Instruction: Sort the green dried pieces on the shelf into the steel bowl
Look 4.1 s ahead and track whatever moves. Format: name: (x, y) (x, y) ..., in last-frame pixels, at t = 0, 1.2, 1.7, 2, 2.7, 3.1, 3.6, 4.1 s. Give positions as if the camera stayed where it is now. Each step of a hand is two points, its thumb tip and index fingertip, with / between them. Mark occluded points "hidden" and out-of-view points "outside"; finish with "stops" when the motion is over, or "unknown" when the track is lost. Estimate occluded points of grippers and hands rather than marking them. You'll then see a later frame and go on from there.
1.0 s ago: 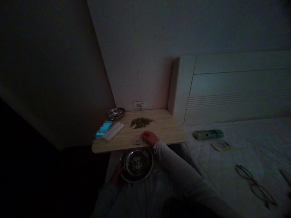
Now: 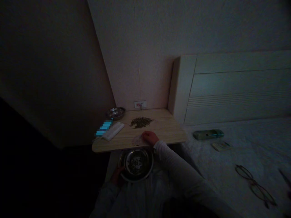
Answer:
left hand: (126, 169)/(125, 165) (126, 165)/(127, 158) (126, 168)/(125, 165) (125, 164)/(127, 159) (126, 164)/(126, 158) (125, 165)/(126, 159) (125, 165)/(126, 160) (125, 165)/(126, 163)
right hand: (143, 137)/(142, 137) (149, 137)/(148, 138) (148, 137)/(147, 138) (148, 138)/(147, 138) (147, 139)/(146, 139) stops

